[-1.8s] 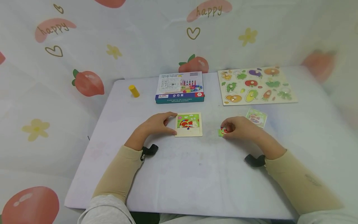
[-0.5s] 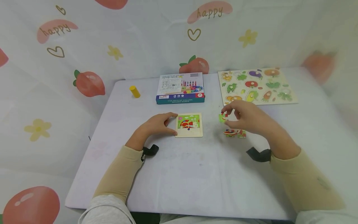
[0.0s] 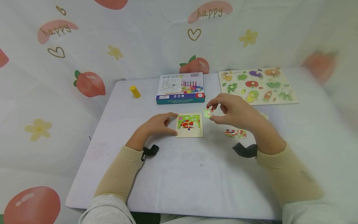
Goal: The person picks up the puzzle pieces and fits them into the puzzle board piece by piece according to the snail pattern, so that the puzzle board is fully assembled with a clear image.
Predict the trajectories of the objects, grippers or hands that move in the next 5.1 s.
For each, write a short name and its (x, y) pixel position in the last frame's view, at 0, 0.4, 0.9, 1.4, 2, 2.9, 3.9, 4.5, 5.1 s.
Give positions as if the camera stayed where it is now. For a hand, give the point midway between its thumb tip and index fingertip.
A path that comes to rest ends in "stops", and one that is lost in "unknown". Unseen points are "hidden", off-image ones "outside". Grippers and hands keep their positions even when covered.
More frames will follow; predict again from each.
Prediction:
mostly green corner puzzle piece: (209, 113) (193, 117) (184, 125) (182, 130) stops
right hand: (208, 114) (193, 117) (181, 126) (180, 132) (179, 137) (186, 130) (229, 136) (232, 136) (235, 131)

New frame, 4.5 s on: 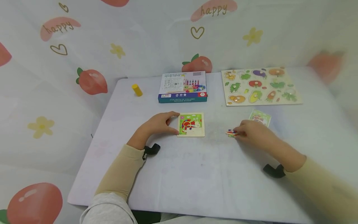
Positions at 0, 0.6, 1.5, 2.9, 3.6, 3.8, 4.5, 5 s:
red and purple snail shell puzzle piece: (231, 133) (234, 128) (210, 116) (190, 128) (190, 130) stops
right hand: (234, 136) (237, 131) (214, 118) (190, 130) (191, 135) (191, 136) (191, 131) (196, 123)

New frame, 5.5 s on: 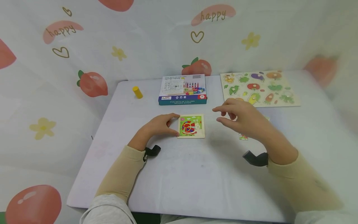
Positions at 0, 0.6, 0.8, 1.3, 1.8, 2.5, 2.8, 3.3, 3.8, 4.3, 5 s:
red and green corner puzzle piece: (243, 137) (243, 137) (243, 137) (243, 137) (243, 136) (243, 122) (234, 115) (217, 111) (201, 119) (198, 126) (198, 131)
right hand: (215, 117) (239, 124) (245, 127) (249, 136) (245, 139) (245, 126) (236, 119) (219, 113) (202, 120) (198, 126) (198, 133)

